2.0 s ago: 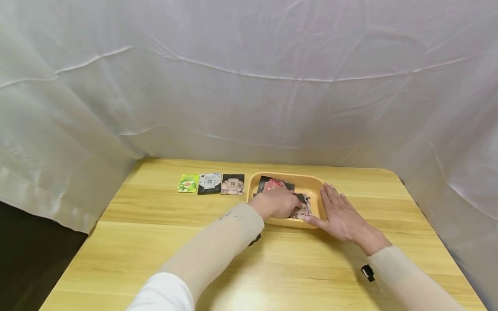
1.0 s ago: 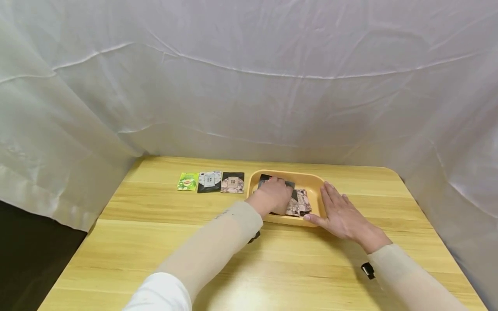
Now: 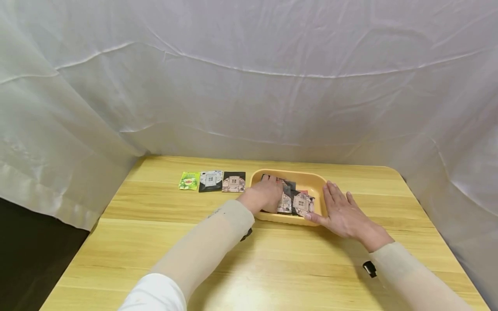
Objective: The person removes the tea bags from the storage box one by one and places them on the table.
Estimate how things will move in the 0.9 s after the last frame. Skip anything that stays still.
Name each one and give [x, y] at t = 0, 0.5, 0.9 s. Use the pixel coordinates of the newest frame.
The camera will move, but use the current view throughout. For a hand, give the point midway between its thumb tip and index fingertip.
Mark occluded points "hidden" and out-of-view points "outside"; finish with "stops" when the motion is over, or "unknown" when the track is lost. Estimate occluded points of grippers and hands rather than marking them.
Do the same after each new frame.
black and pale pink tea bag: [285, 201] [283, 199] [273, 191]
left hand: [280, 196] [280, 194] [268, 189]

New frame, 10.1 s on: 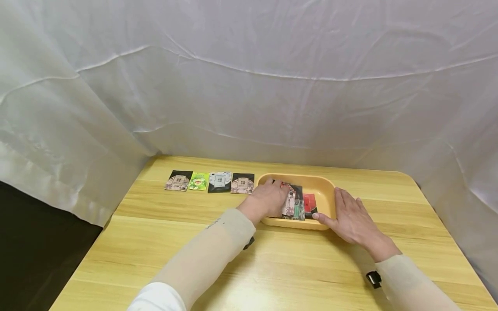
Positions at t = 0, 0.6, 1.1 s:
black and pale pink tea bag: [289, 203] [288, 197] [274, 191]
left hand: [286, 199] [285, 196] [270, 191]

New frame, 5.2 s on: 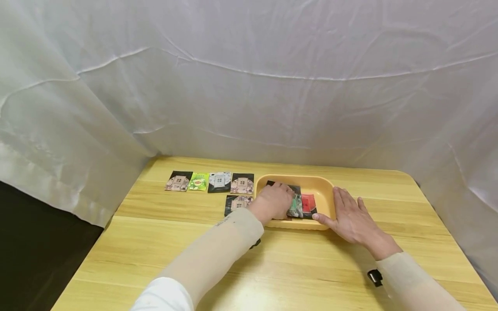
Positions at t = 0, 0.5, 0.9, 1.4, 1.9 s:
black and teal green tea bag: [296, 206] [294, 205] [295, 206] [296, 203] [287, 196]
left hand: [292, 204] [287, 200] [288, 200] [288, 198] [277, 194]

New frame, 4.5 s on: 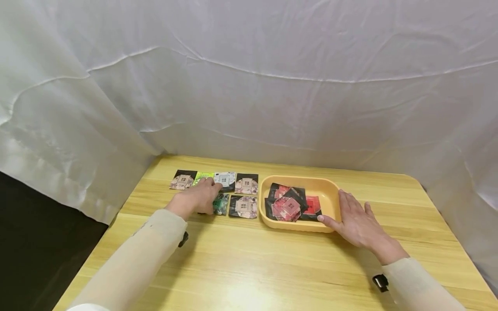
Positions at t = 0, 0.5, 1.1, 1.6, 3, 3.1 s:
left hand: [220, 198] [271, 193] [296, 203] [296, 204] [282, 198] [281, 197]

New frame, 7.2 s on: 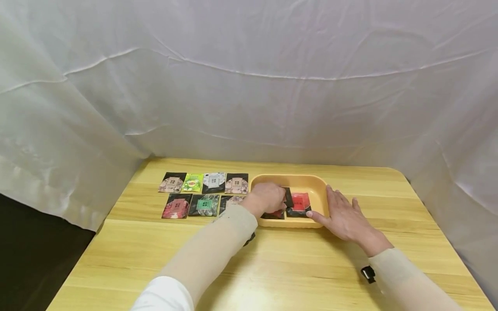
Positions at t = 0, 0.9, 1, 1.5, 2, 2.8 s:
black and red tea bag: [286, 198] [282, 199] [283, 200] [287, 199] [287, 196] [258, 180]
left hand: [283, 205] [283, 205] [282, 202] [279, 195] [282, 197] [254, 183]

